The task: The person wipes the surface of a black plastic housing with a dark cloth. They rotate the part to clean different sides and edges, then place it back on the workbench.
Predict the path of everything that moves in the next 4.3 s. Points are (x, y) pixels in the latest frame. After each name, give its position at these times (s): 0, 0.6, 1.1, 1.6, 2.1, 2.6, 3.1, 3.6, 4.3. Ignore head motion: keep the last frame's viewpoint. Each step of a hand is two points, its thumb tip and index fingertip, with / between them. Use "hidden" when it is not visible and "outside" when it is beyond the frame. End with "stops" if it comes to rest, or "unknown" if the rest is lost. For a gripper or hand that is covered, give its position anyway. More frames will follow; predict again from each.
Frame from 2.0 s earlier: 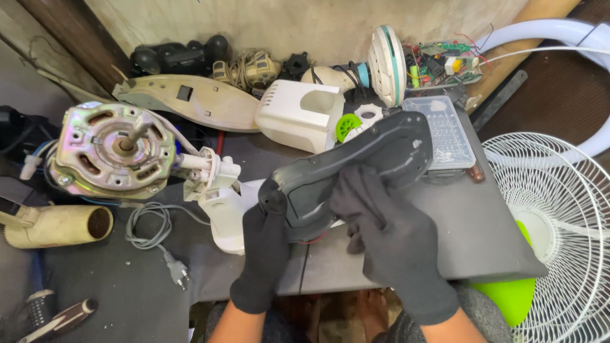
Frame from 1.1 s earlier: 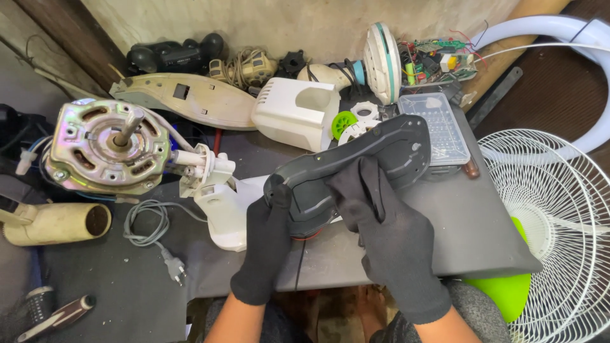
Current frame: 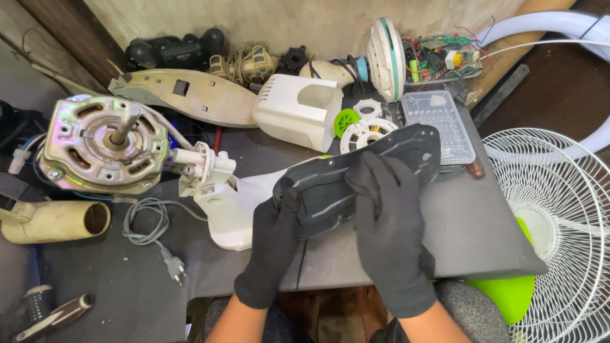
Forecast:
black plastic housing plate: (356, 180) (339, 165) (343, 165) stops
dark cloth: (379, 191) (370, 192) (356, 204) (350, 210) (344, 219) (341, 215) (346, 215) (366, 203) (357, 194)
left hand: (294, 188)/(312, 186) (267, 184)/(284, 172) (267, 183)/(285, 174) (269, 188)/(273, 221) (272, 188)/(296, 202) (272, 187)/(295, 183) (258, 194)/(294, 185) (273, 184)/(293, 201) (264, 218)/(272, 188)
right hand: (370, 190)/(370, 157) (339, 187)/(350, 152) (313, 211)/(317, 168) (310, 218)/(317, 178) (298, 232)/(294, 190) (307, 225)/(298, 182) (304, 222)/(308, 182) (326, 205)/(345, 161) (368, 214)/(348, 160)

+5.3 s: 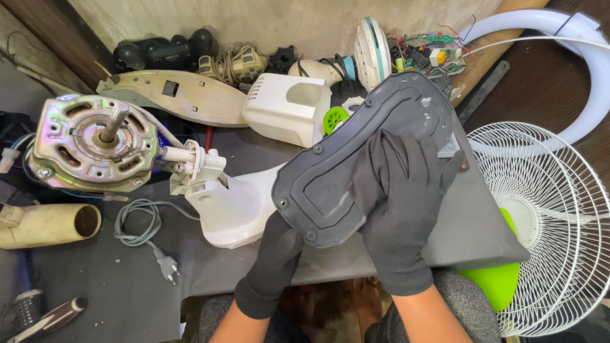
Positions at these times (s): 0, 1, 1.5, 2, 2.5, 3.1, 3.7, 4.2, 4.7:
black plastic housing plate: (362, 160) (380, 147) (379, 154) (374, 160) (331, 147) (342, 146) (416, 166) (393, 177) (336, 172)
dark cloth: (378, 173) (365, 182) (366, 182) (344, 205) (383, 178) (389, 204) (399, 230) stops
left hand: (301, 229)/(317, 188) (299, 194)/(303, 207) (267, 189)/(281, 160) (281, 185)/(280, 156) (260, 182)/(262, 160) (287, 205)/(260, 181) (241, 212)/(291, 154) (313, 197)/(327, 179) (303, 199)/(293, 174)
right hand: (364, 168)/(378, 137) (372, 175)/(358, 160) (383, 188)/(364, 164) (364, 206)/(331, 192) (398, 189)/(421, 144) (383, 175)/(435, 135) (337, 205)/(340, 203) (336, 204)/(336, 207) (358, 187)/(348, 178)

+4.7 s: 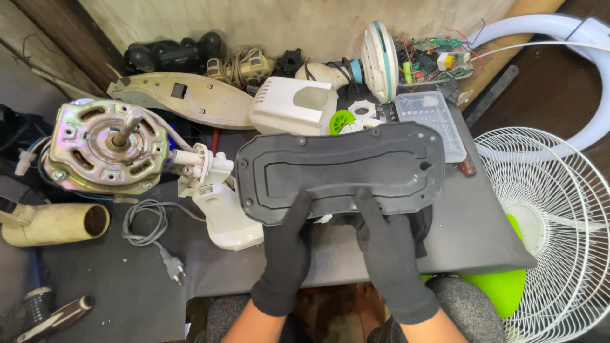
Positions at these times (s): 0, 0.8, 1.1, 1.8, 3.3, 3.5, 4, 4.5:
black plastic housing plate: (340, 173) (330, 171) (327, 171) (342, 181) (357, 206) (347, 201) (340, 194) (339, 183)
dark cloth: (400, 227) (390, 235) (389, 227) (373, 186) (357, 196) (363, 200) (370, 197) (385, 183)
left hand: (306, 200)/(297, 175) (298, 186)/(299, 164) (298, 186)/(301, 170) (310, 198)/(309, 175) (298, 209)/(317, 180) (293, 211)/(314, 182) (287, 206)/(314, 199) (288, 203)/(288, 174)
right hand: (361, 189)/(352, 179) (380, 217)/(393, 188) (404, 206)/(410, 214) (315, 216)/(312, 181) (339, 219)/(313, 195) (346, 227)/(317, 203) (329, 219)/(310, 191) (351, 205)/(335, 170)

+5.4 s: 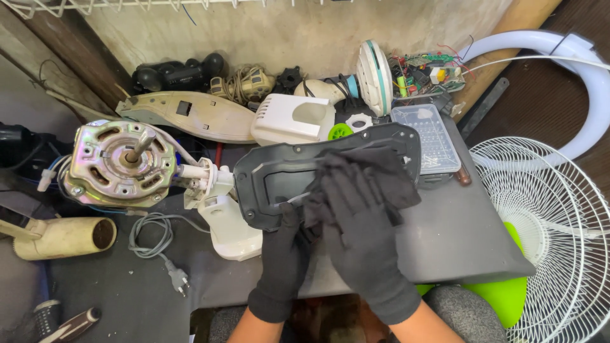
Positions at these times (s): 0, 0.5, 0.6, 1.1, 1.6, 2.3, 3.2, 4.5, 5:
black plastic housing plate: (327, 176) (344, 183) (343, 188) (337, 182) (332, 179) (335, 180) (332, 177) (326, 185) (325, 181)
dark cloth: (362, 185) (368, 189) (377, 182) (376, 183) (375, 178) (357, 195) (364, 187) (353, 196) (356, 191)
left hand: (287, 203)/(309, 191) (300, 204)/(323, 201) (301, 206)/(307, 183) (294, 204)/(297, 188) (286, 199)/(285, 174) (289, 203)/(297, 184) (287, 199)/(305, 186) (304, 206)/(308, 193) (289, 197)/(294, 180)
right hand: (329, 215)/(325, 178) (346, 217)/(336, 170) (357, 199)/(358, 159) (356, 200)/(353, 159) (355, 196)/(354, 156) (320, 227)/(303, 193) (336, 213)/(321, 181) (320, 216)/(304, 185) (330, 216)/(311, 184)

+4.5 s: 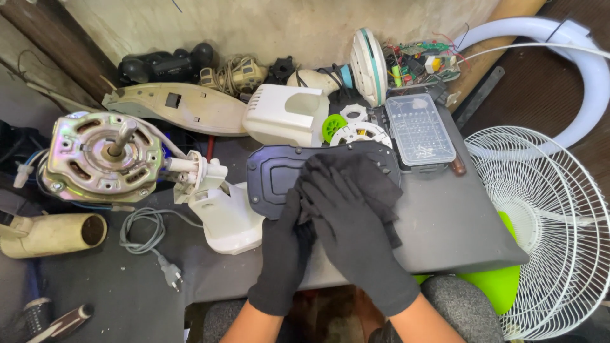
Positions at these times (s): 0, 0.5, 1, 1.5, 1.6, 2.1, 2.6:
black plastic housing plate: (323, 179) (323, 175) (325, 169) stops
dark cloth: (351, 191) (355, 186) (358, 181) (359, 181) (369, 184) (364, 183) (354, 186)
left hand: (301, 201)/(305, 188) (286, 192)/(291, 175) (264, 192)/(288, 167) (262, 192)/(299, 165) (262, 194)/(298, 166) (262, 196)/(289, 166) (277, 202)/(292, 186)
right hand: (318, 212)/(301, 180) (328, 211)/(308, 178) (336, 208)/(315, 171) (337, 208)/(317, 172) (355, 195)/(341, 158) (349, 195)/(338, 159) (303, 223)/(305, 179)

